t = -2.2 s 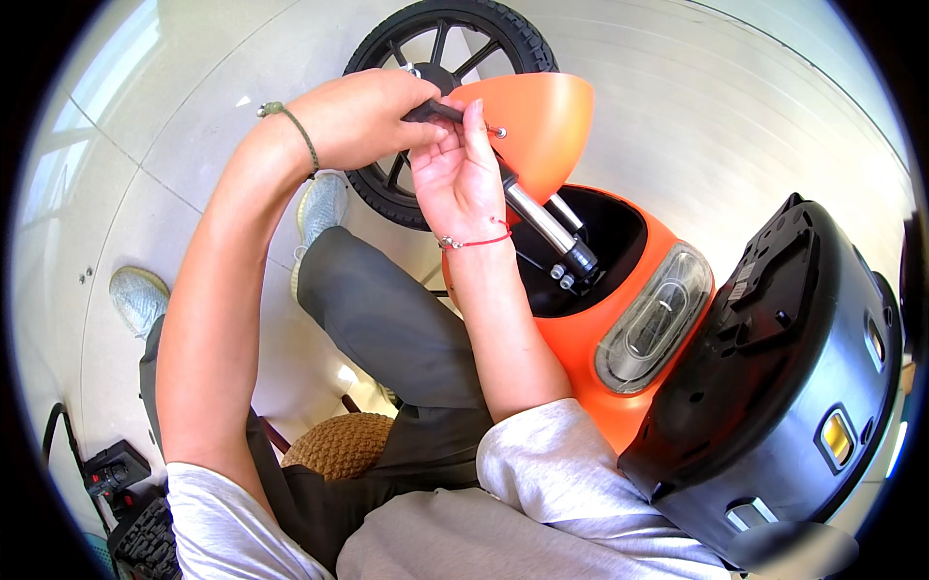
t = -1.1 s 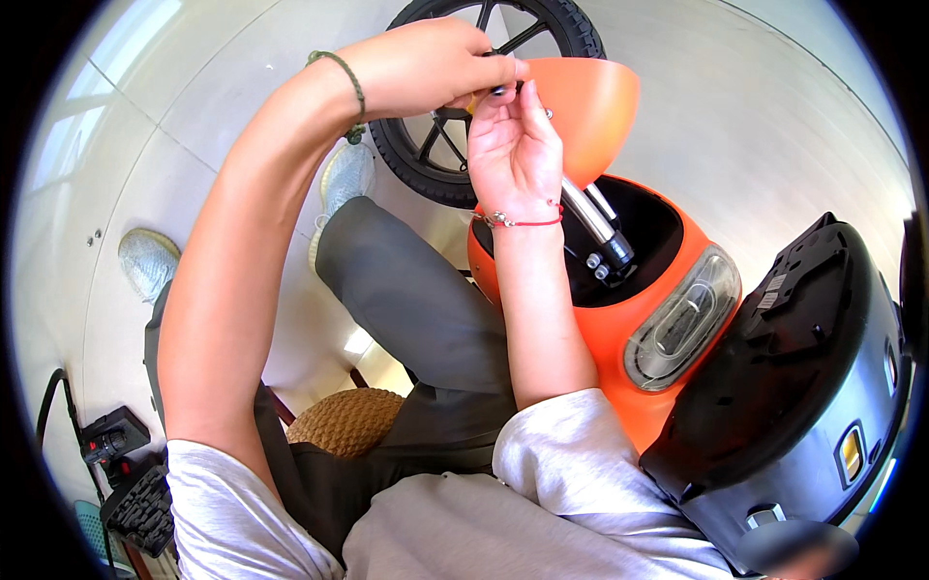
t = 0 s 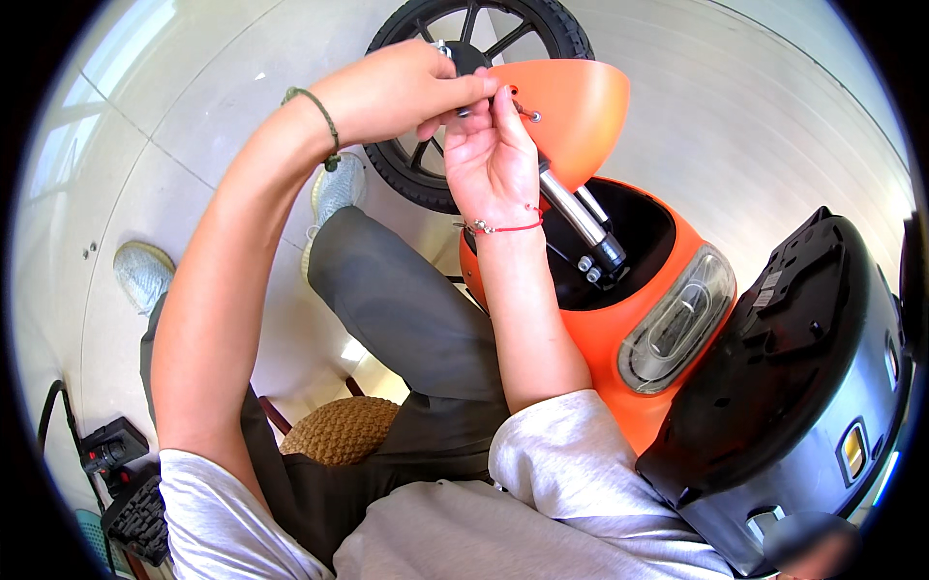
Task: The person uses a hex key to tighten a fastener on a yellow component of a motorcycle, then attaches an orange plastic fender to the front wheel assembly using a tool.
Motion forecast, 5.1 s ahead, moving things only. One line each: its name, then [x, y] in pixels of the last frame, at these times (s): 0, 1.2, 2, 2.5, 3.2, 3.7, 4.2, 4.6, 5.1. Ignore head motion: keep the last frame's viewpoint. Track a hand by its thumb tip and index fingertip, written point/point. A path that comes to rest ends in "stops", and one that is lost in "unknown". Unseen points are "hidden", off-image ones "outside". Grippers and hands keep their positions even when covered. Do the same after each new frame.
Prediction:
black L-shaped hex wrench: [479, 107] [485, 101] [492, 97] [483, 103] [471, 105] [466, 133] [472, 217] [469, 209] [458, 202]
orange plastic fender: [576, 113] [576, 113] [576, 113] [576, 113] [576, 113] [576, 113] [565, 105] [557, 104] [553, 104]
left hand: [483, 95]/[430, 113] [502, 80]/[438, 92] [486, 89]/[457, 79] [494, 96]/[433, 131] [473, 87]/[421, 141] [440, 31]/[419, 67] [495, 79]/[499, 80] [506, 92]/[504, 78] [507, 88]/[507, 76]
right hand: [518, 87]/[496, 82] [524, 92]/[505, 82] [524, 91]/[500, 84] [517, 90]/[498, 87] [509, 95]/[492, 93] [489, 119]/[473, 115] [515, 192]/[498, 185] [514, 183]/[496, 175] [500, 178]/[481, 171]

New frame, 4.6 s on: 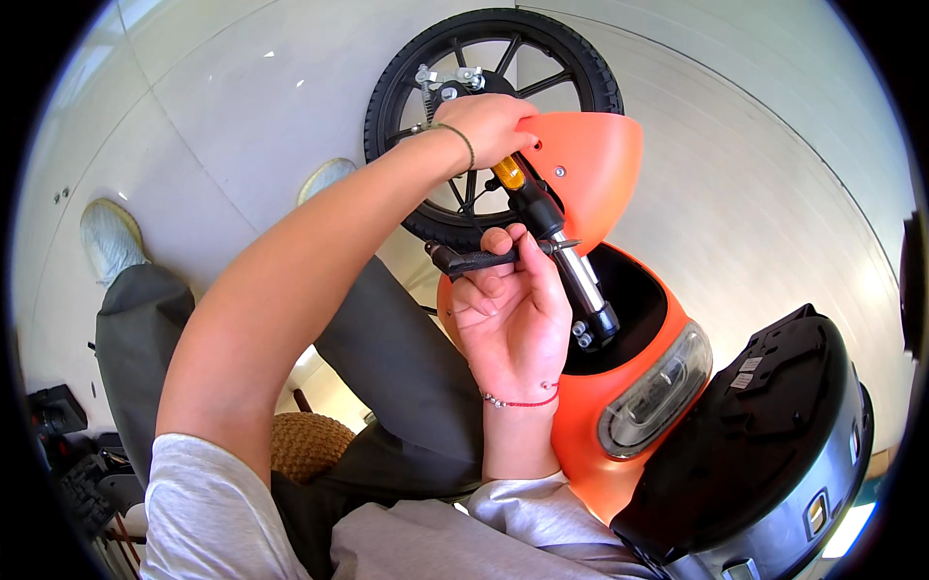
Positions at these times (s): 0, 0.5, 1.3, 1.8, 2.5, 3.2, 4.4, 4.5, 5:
black L-shaped hex wrench: [488, 260] [478, 250] [456, 245] [446, 218] [455, 219] [456, 214] [459, 219] [457, 221] [438, 177]
small silver screw: hidden hidden hidden hidden [471, 116] [472, 124] [452, 118] [457, 121] [499, 112]
left hand: [532, 138]/[531, 122] [533, 134]/[533, 121] [451, 75]/[462, 85] [467, 102]/[480, 121] [481, 95]/[497, 114] [483, 105]/[493, 123] [476, 97]/[484, 113] [477, 98]/[485, 117] [515, 100]/[499, 117]
right hand: [540, 242]/[523, 229] [526, 233]/[509, 222] [483, 237]/[461, 200] [453, 215]/[433, 187] [470, 208]/[424, 183] [473, 201]/[433, 179] [482, 206]/[435, 173] [477, 203]/[432, 173] [463, 163]/[434, 139]

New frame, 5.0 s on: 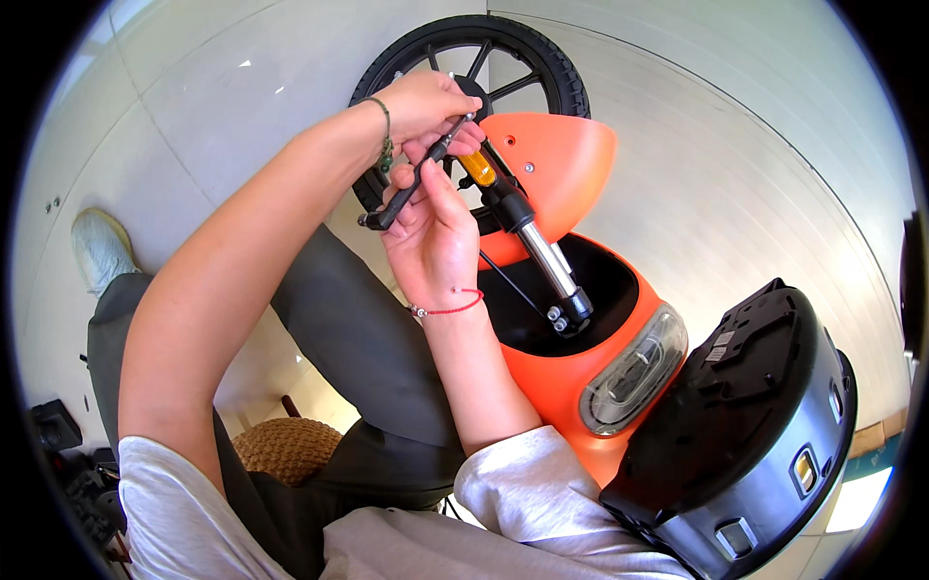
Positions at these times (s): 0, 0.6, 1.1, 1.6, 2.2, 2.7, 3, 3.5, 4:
black L-shaped hex wrench: [415, 177] [447, 156] [450, 155] [446, 162] [450, 148] [446, 149] [445, 149] [443, 144] [439, 140]
small silver screw: [470, 115] [493, 128] [512, 140] stops
left hand: [485, 103]/[471, 119] [510, 135]/[504, 136] [504, 132]/[501, 132] [499, 129]/[495, 128] [500, 126]/[502, 120] [502, 122]/[493, 129] [505, 128]/[496, 139] [503, 134]/[494, 145] [506, 138]/[491, 148]
right hand: [437, 163]/[410, 142] [468, 146]/[462, 142] [468, 148]/[459, 137] [473, 147]/[462, 134] [476, 145]/[463, 133] [470, 144]/[456, 135] [472, 144]/[458, 134] [466, 142]/[454, 133] [462, 138]/[452, 120]

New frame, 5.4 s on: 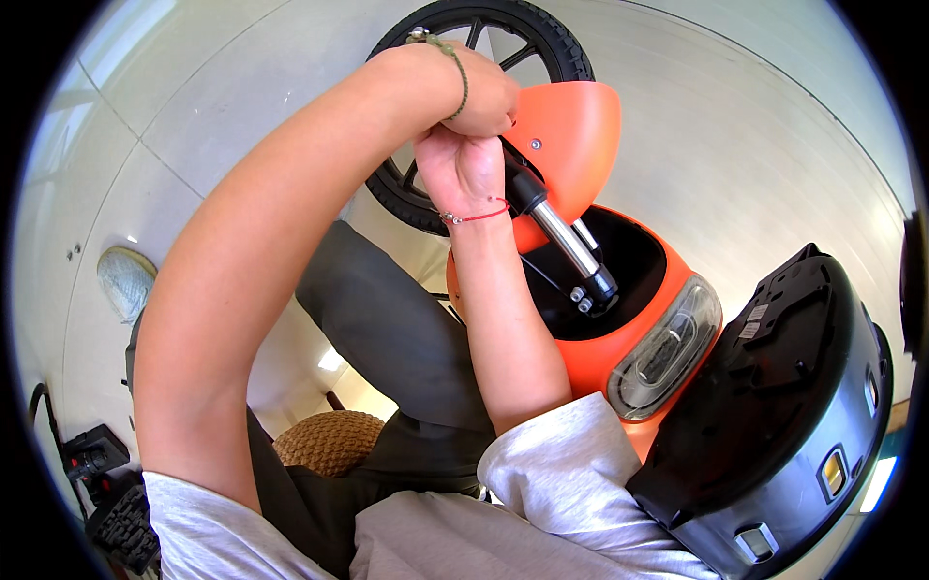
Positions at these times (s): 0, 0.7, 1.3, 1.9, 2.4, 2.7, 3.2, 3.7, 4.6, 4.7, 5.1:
black L-shaped hex wrench: hidden hidden [461, 80] [460, 76] [459, 96] [464, 84] [471, 64] [486, 97] [483, 81] [486, 83] [505, 78]
left hand: [484, 116]/[484, 119] [484, 113]/[488, 119] [442, 64]/[441, 60] [438, 83]/[422, 94] [443, 73]/[414, 84] [453, 87]/[461, 77] [474, 87]/[448, 88] [440, 96]/[458, 82] [452, 64]/[466, 66] [460, 63]/[469, 67] [497, 81]/[505, 79]
right hand: [476, 90]/[453, 66] [477, 86]/[456, 67] [492, 81]/[473, 73] [499, 78]/[476, 75] [500, 77]/[474, 79] [498, 76]/[472, 77] [513, 74]/[485, 62] [502, 91]/[460, 103] [475, 36]/[458, 34] [475, 32]/[462, 32] [516, 51]/[467, 29]

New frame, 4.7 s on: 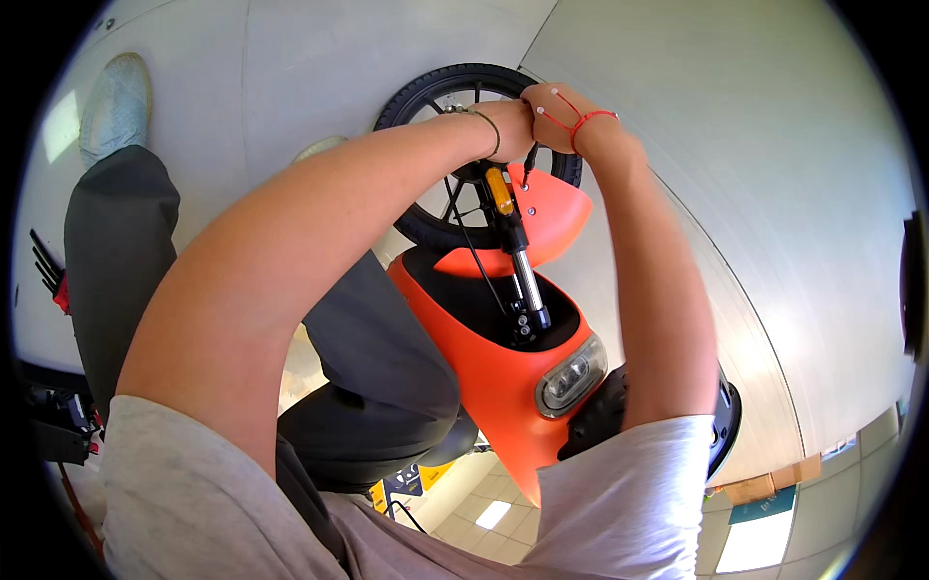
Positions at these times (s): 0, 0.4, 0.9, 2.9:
left hand: [527, 136]/[523, 139] [536, 160]/[537, 160] [529, 185]/[522, 179] [501, 178]/[515, 173]
right hand: [551, 124]/[534, 114] [570, 154]/[548, 120] [567, 165]/[540, 161] [551, 169]/[554, 151]

